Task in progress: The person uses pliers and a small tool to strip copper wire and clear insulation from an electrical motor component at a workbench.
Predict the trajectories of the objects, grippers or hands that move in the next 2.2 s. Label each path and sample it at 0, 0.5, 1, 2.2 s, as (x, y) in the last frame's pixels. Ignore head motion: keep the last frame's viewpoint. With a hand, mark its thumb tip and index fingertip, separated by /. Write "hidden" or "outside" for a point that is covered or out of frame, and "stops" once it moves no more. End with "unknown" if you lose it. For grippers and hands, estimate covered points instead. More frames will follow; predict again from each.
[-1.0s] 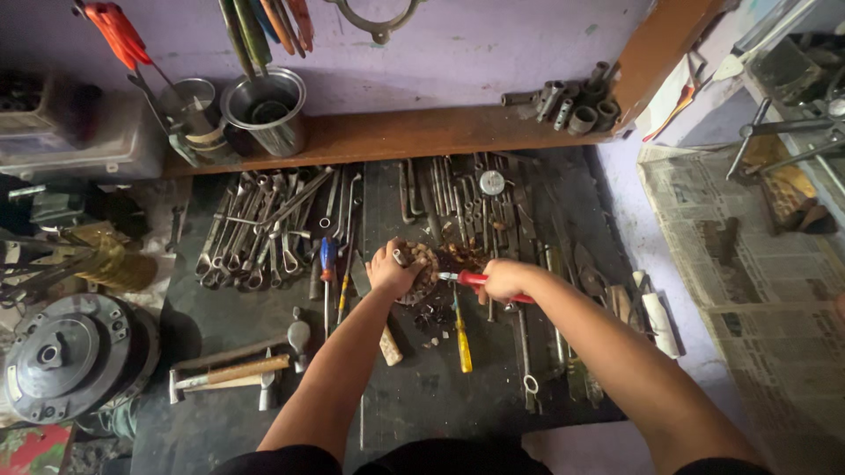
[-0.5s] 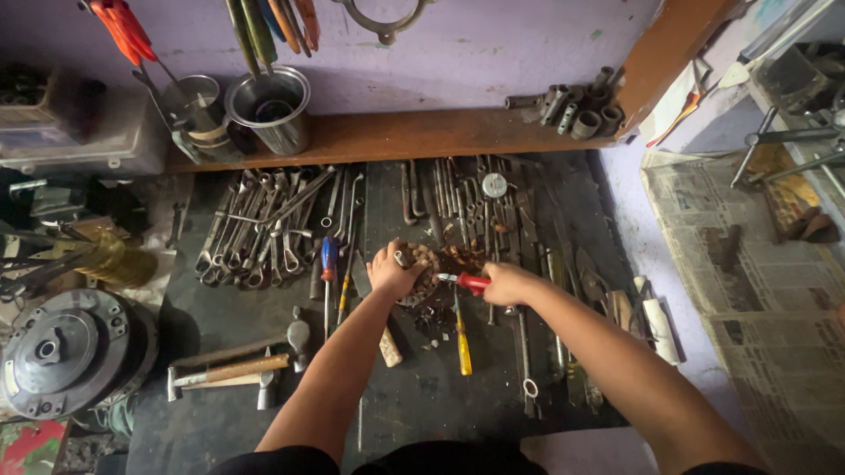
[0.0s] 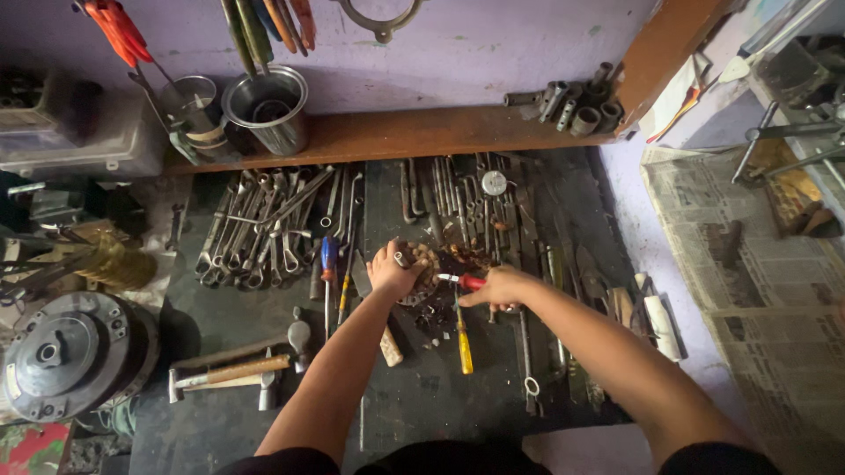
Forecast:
right hand: (462, 306)/(494, 307) (484, 298)/(492, 280) (487, 301)/(484, 305) (471, 294)/(477, 285)

